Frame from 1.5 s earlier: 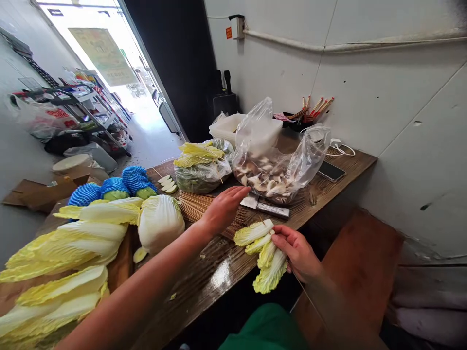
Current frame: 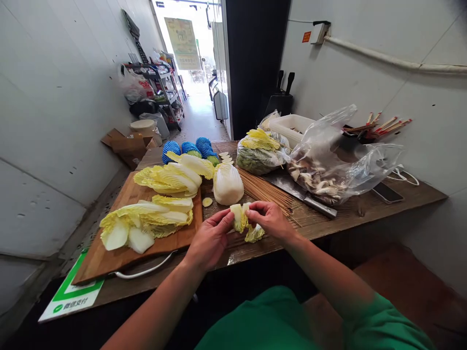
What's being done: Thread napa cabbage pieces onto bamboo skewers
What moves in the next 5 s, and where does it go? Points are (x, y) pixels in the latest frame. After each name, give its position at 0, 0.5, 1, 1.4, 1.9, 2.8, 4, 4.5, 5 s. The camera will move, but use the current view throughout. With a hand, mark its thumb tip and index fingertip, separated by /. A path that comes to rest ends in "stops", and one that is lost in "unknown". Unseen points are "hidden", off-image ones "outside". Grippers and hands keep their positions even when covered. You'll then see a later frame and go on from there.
bamboo skewer of cabbage leaves: (254, 229) (254, 229) (254, 229) (254, 229) (254, 229) (254, 229) (257, 240) (254, 247) (254, 248)
small cabbage heart piece: (239, 217) (230, 202) (249, 205) (241, 203) (235, 208) (231, 206) (238, 215) stops
short yellow cabbage scrap: hidden (259, 202) (257, 205) (262, 200) (271, 190) (276, 193) stops
narrow yellow cabbage scrap: hidden hidden hidden (278, 208) (282, 195) hidden (304, 212) stops
left hand: (235, 215)/(239, 209) (228, 201)/(229, 198) (250, 218)/(248, 203) (246, 205)/(246, 199) (237, 202)/(240, 203) (239, 204)/(238, 204) (240, 213)/(238, 210) stops
right hand: (245, 212)/(244, 215) (259, 200)/(259, 199) (248, 213)/(248, 208) (265, 197)/(261, 201) (272, 187)/(275, 190) (283, 189)/(283, 189) (279, 256)/(271, 261) (280, 259)/(272, 266) (282, 260)/(272, 265)

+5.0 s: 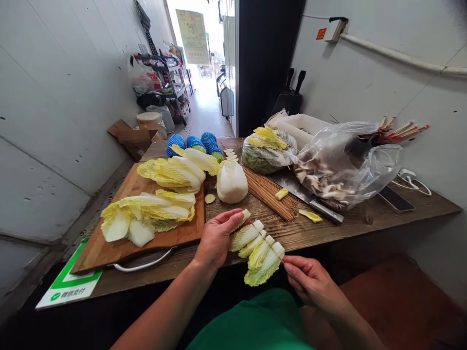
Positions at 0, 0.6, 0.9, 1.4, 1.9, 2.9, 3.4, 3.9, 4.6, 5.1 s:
bamboo skewer of cabbage leaves: (260, 252) (260, 253) (262, 253) (262, 254) (263, 255) (262, 256) (262, 259) (260, 258) (149, 342) (147, 324)
small cabbage heart piece: (243, 217) (244, 218) (246, 219) (246, 219) (248, 219) (249, 220) (250, 222) (245, 224) (223, 262) (226, 256)
left hand: (246, 214)/(243, 211) (248, 217)/(244, 212) (249, 217)/(245, 213) (249, 217)/(245, 213) (250, 218)/(246, 213) (253, 220)/(248, 214) (252, 221)/(250, 215) (252, 226)/(247, 216) (222, 264)/(222, 253) (228, 257)/(226, 250)
right hand: (285, 264)/(273, 268) (285, 264)/(273, 267) (286, 263)/(273, 264) (287, 264)/(275, 268) (287, 265)/(274, 269) (287, 266)/(275, 271) (286, 267)/(274, 271) (290, 255)/(288, 216) (231, 271)/(232, 279) (238, 269)/(236, 280)

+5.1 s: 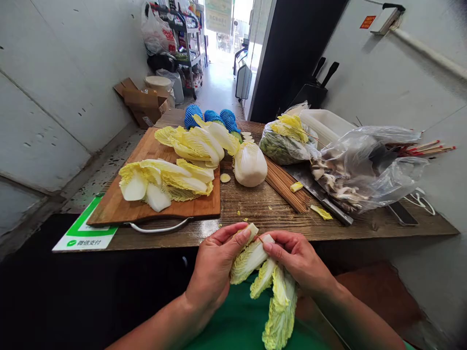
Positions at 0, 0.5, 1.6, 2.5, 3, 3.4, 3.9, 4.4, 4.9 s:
bamboo skewer of cabbage leaves: (270, 278) (273, 278) (277, 283) (280, 285) (281, 282) (281, 283) stops
small cabbage heart piece: (250, 232) (253, 233) (257, 236) (261, 241) (264, 237) (263, 238) (265, 239) stops
left hand: (254, 233)/(249, 226) (256, 233)/(251, 226) (260, 235)/(254, 229) (265, 244)/(260, 230) (266, 237)/(267, 237) (265, 239)/(266, 240) (269, 242)/(270, 243) (270, 245)/(272, 249) (271, 247)/(273, 252)
right hand: (264, 245)/(258, 256) (266, 248)/(261, 259) (270, 250)/(258, 254) (272, 255)/(270, 269) (273, 249)/(264, 256) (273, 250)/(259, 252) (274, 251)/(263, 258) (275, 252)/(264, 261) (274, 251)/(270, 264)

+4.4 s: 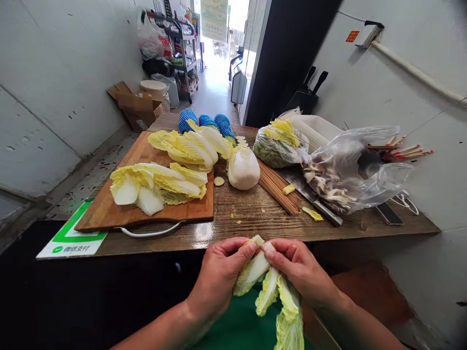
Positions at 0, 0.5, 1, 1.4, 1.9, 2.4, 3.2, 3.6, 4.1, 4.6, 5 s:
bamboo skewer of cabbage leaves: (273, 285) (272, 285) (269, 279) (271, 279) (251, 225) (257, 212) (268, 215) (270, 218) (275, 226) (277, 218) (278, 223)
small cabbage heart piece: (257, 242) (257, 243) (257, 240) (256, 240) (235, 205) (237, 196) (250, 191) (253, 196) (256, 205) (260, 199) (261, 205)
left hand: (260, 246)/(262, 250) (261, 248)/(263, 253) (259, 239)/(260, 231) (267, 241)/(256, 250) (244, 196)/(240, 198) (262, 213)/(258, 203) (261, 200)/(264, 196) (271, 207)/(265, 205) (275, 217)/(265, 216) (264, 199)/(260, 190) (267, 206)/(262, 201)
right hand: (264, 253)/(254, 262) (263, 252)/(261, 265) (263, 249)/(262, 259) (261, 250)/(269, 262) (276, 234)/(272, 245) (284, 222)/(276, 226) (300, 228)/(290, 233) (300, 229)/(291, 233) (301, 235)/(292, 240) (306, 229)/(295, 232) (309, 232)/(300, 237)

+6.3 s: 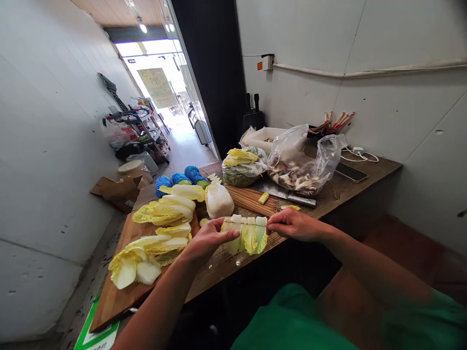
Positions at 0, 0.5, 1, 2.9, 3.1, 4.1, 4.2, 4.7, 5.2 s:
bamboo skewer of cabbage leaves: (245, 233) (242, 228) (230, 221) (236, 158) stops
small cabbage heart piece: (227, 225) (226, 221) (216, 210) hidden hidden hidden hidden hidden hidden
bare bamboo skewer: hidden hidden hidden hidden hidden (259, 272) (242, 277) (229, 247) (222, 246)
left hand: (240, 233)/(245, 221) (243, 232)/(241, 217) (234, 233)/(234, 227) (219, 312)/(223, 303) (241, 295)/(244, 289) (237, 262)/(240, 244) (230, 263)/(240, 252) (157, 259)/(159, 249) (154, 243)/(156, 234)
right hand: (268, 230)/(267, 238) (265, 229)/(267, 237) (252, 224)/(251, 234) (274, 207)/(276, 209) (271, 203)/(273, 206) (264, 278)/(268, 291) (259, 296)/(263, 306) (245, 270)/(239, 261) (234, 262)/(228, 260)

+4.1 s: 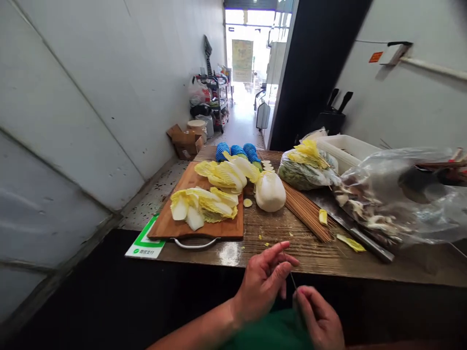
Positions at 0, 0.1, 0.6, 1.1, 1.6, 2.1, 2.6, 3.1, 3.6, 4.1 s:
bare bamboo skewer: (293, 282) (279, 278) (269, 237) (267, 234) (246, 220) (271, 220) (274, 246) (295, 242) (270, 267) (290, 277)
slender napa cabbage leaf: hidden hidden hidden hidden (198, 178) (246, 242) (247, 254) (260, 259) (253, 289) (244, 277)
left hand: (289, 264)/(291, 245) (282, 260)/(290, 254) (212, 211)/(214, 202) (210, 195)/(213, 188) (196, 175)/(194, 175) (237, 249)/(234, 222) (256, 259)/(257, 251) (253, 297)/(266, 301) (262, 286)/(259, 285) (248, 267)/(253, 261)
right hand: (300, 294)/(297, 307) (287, 306)/(285, 317) (282, 272)/(275, 257) (277, 258)/(268, 250) (252, 234)/(249, 234) (261, 232)/(260, 237) (265, 255)/(261, 256) (280, 257)/(279, 263) (272, 275)/(261, 267) (288, 281)/(271, 264)

